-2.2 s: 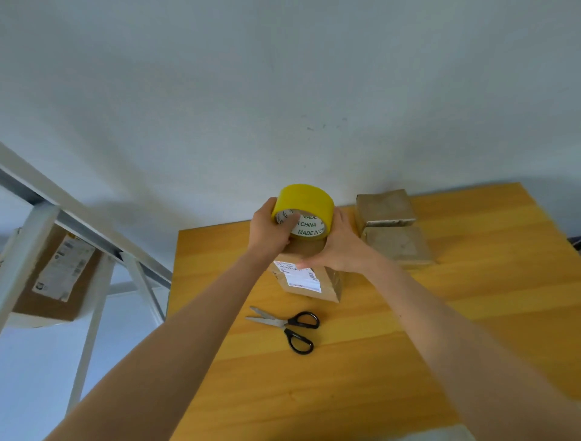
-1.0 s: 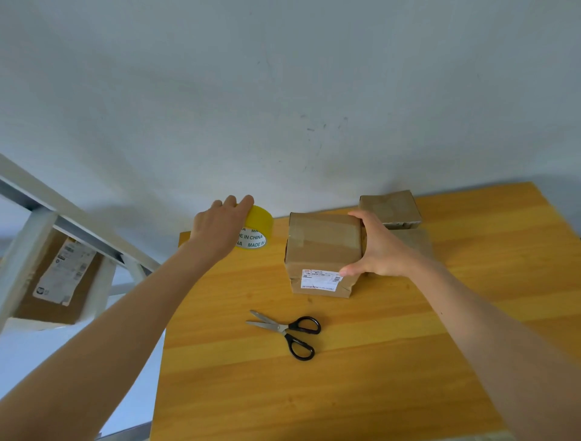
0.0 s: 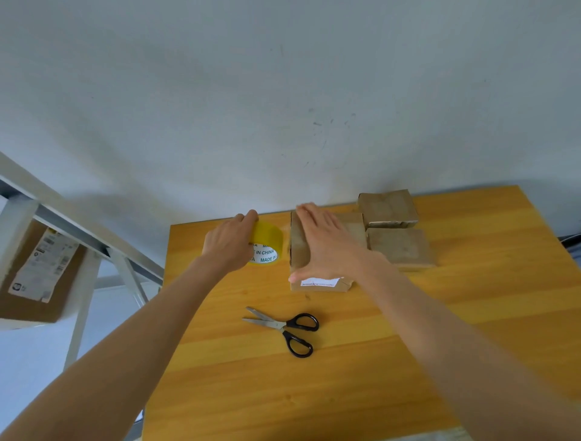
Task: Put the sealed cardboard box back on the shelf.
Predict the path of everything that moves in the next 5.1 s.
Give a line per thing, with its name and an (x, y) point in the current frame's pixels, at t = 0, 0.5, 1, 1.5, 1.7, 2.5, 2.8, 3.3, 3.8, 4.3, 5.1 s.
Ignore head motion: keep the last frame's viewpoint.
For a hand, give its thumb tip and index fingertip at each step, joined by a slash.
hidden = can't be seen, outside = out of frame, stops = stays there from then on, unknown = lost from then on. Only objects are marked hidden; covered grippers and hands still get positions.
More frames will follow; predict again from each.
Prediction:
yellow tape roll: (265, 244) (236, 235) (204, 235) (254, 236) (267, 238) (272, 238) (271, 237) (261, 239) (260, 241) (267, 241) (256, 258)
large cardboard box with white label: (327, 252) (309, 253) (251, 256) (275, 249) (285, 250) (289, 255) stops
black-handled scissors: (285, 326) (285, 326) (285, 326) (285, 326) (285, 326) (283, 327) (293, 318) (326, 285) (320, 259) (331, 262) (331, 262)
left hand: (247, 240)/(254, 217) (258, 244)/(251, 213) (234, 243)/(228, 214) (285, 231)/(277, 207) (296, 224)/(288, 199) (302, 223)/(295, 198) (301, 223)/(295, 199) (293, 224)/(289, 203) (292, 230)/(289, 208) (297, 231)/(297, 212) (282, 227)/(265, 229)
right hand: (286, 275)/(297, 199) (273, 273)/(281, 214) (256, 272)/(270, 204) (304, 253)/(313, 199) (315, 254)/(323, 216) (291, 331)/(297, 313) (297, 330)/(306, 318) (316, 284)/(318, 304) (311, 255)/(311, 274) (322, 260)/(333, 283) (314, 269)/(340, 276)

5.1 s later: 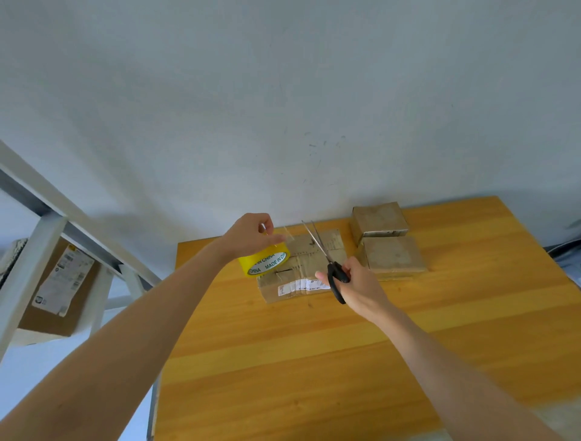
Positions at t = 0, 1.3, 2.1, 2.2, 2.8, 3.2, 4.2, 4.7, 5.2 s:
yellow tape roll: (264, 259) (224, 302) (210, 311) (211, 312) (216, 317) stops
large cardboard box with white label: (302, 266) (302, 266) (302, 266) (302, 266) (302, 266) (299, 252) (300, 250) (306, 244) (323, 240)
black-handled scissors: (330, 264) (283, 336) stops
left hand: (285, 235)/(270, 237) (234, 300)/(226, 296) (238, 309)/(238, 298) (238, 310)/(237, 295) (249, 266)/(242, 255) (286, 267)/(276, 244) (274, 243)/(247, 229) (288, 257)/(268, 232) (310, 263)/(316, 242)
right hand: (316, 271)/(339, 278) (290, 344)/(296, 323) (303, 303)/(306, 288) (310, 287)/(311, 276) (314, 261)/(332, 242) (321, 254)/(341, 231) (326, 265)/(339, 245) (313, 261)/(327, 224) (330, 262)/(322, 235)

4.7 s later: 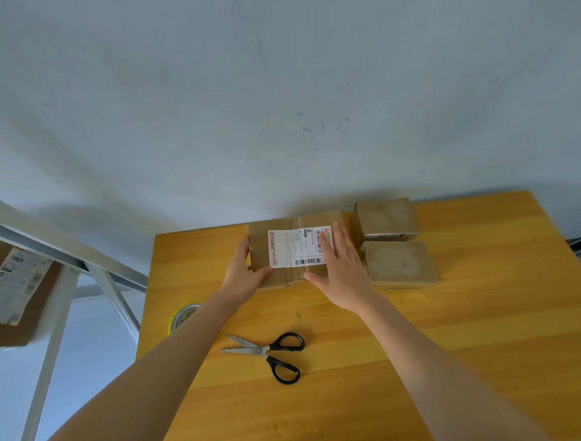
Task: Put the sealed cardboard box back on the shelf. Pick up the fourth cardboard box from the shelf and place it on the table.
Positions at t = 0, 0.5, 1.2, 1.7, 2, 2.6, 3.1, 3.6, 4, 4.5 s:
large cardboard box with white label: (296, 248) (317, 242) (333, 238) (327, 249) stops
left hand: (272, 265)/(252, 233) (299, 272)/(306, 247) (299, 267)/(304, 238) (235, 322)/(243, 281) outside/(204, 390) outside outside outside outside outside
right hand: (301, 271)/(322, 227) (323, 270)/(315, 238) (340, 265)/(341, 227) (287, 310)/(310, 270) outside/(301, 400) outside outside outside outside outside

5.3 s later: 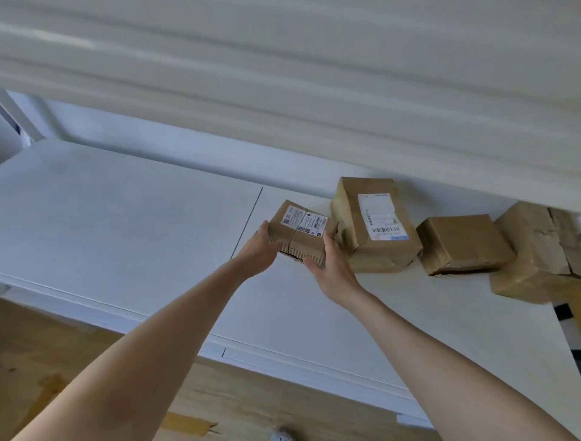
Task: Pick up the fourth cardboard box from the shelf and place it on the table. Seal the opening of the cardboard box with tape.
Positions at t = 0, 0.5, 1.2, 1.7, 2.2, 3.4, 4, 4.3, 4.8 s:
small cardboard box with striped flaps: (300, 233) (304, 259) outside outside outside outside outside outside outside
left hand: (277, 238)/(267, 220) (265, 267)/(268, 250) outside/(419, 428) outside outside outside outside outside outside
right hand: (302, 255)/(322, 226) (310, 288)/(329, 256) outside outside outside outside outside outside outside

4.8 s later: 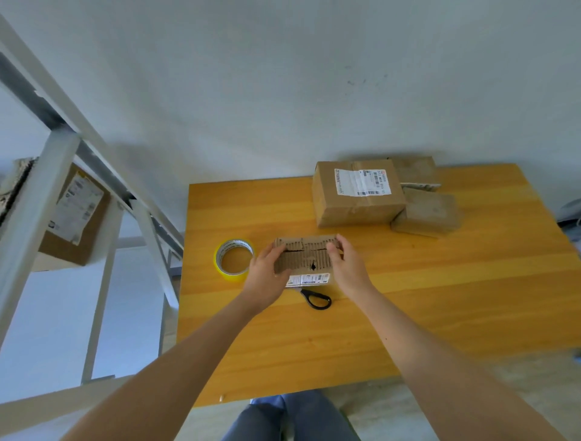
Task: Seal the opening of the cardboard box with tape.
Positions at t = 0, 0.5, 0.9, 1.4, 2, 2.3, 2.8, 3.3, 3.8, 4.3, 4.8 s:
yellow tape roll: (235, 259) (235, 259) (235, 259) (235, 259) (235, 259) (235, 259) (235, 259) (234, 257) (246, 234) (261, 232) (265, 243)
small cardboard box with striped flaps: (306, 260) (307, 251) stops
left hand: (288, 268)/(282, 241) (296, 260)/(288, 233) (285, 265)/(297, 232) (288, 270)/(293, 234) (264, 264)/(280, 230) (261, 264)/(280, 229) (252, 268)/(262, 230) (240, 270)/(240, 268) (246, 253)/(244, 243) (258, 240)/(260, 242) (266, 217)/(256, 238)
right hand: (328, 243)/(336, 232) (321, 259)/(320, 233) (314, 262)/(314, 239) (315, 265)/(315, 232) (326, 276)/(316, 233) (320, 275)/(314, 234) (325, 271)/(320, 228) (310, 271)/(306, 238) (267, 227)/(275, 211) (281, 214)/(278, 215) (295, 213)/(299, 210)

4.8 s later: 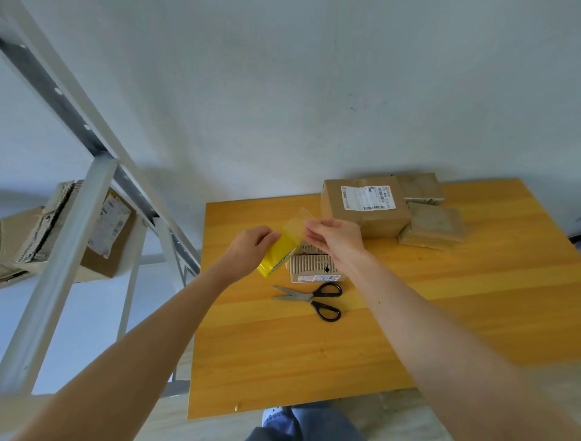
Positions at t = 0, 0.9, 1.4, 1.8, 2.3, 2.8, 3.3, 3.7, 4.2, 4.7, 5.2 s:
yellow tape roll: (278, 254) (286, 249) (289, 252) (282, 257) (265, 264) (265, 256) (269, 254) (268, 255) (271, 257) (275, 258) (276, 262)
left hand: (278, 230)/(270, 249) (297, 231)/(283, 244) (304, 230)/(288, 244) (299, 225)/(282, 245) (281, 246)/(251, 249) (285, 250)/(252, 252) (286, 248)/(264, 255) (283, 243)/(260, 255) (282, 245)/(260, 256) (286, 247)/(268, 256) (287, 249)/(264, 262)
right hand: (305, 225)/(309, 223) (319, 236)/(319, 234) (322, 236)/(321, 232) (321, 234)/(325, 234) (351, 237)/(352, 241) (363, 245)/(365, 249) (364, 249)/(364, 253) (361, 251)/(362, 256) (355, 252)/(356, 254) (347, 257)/(344, 257) (330, 256)/(343, 241)

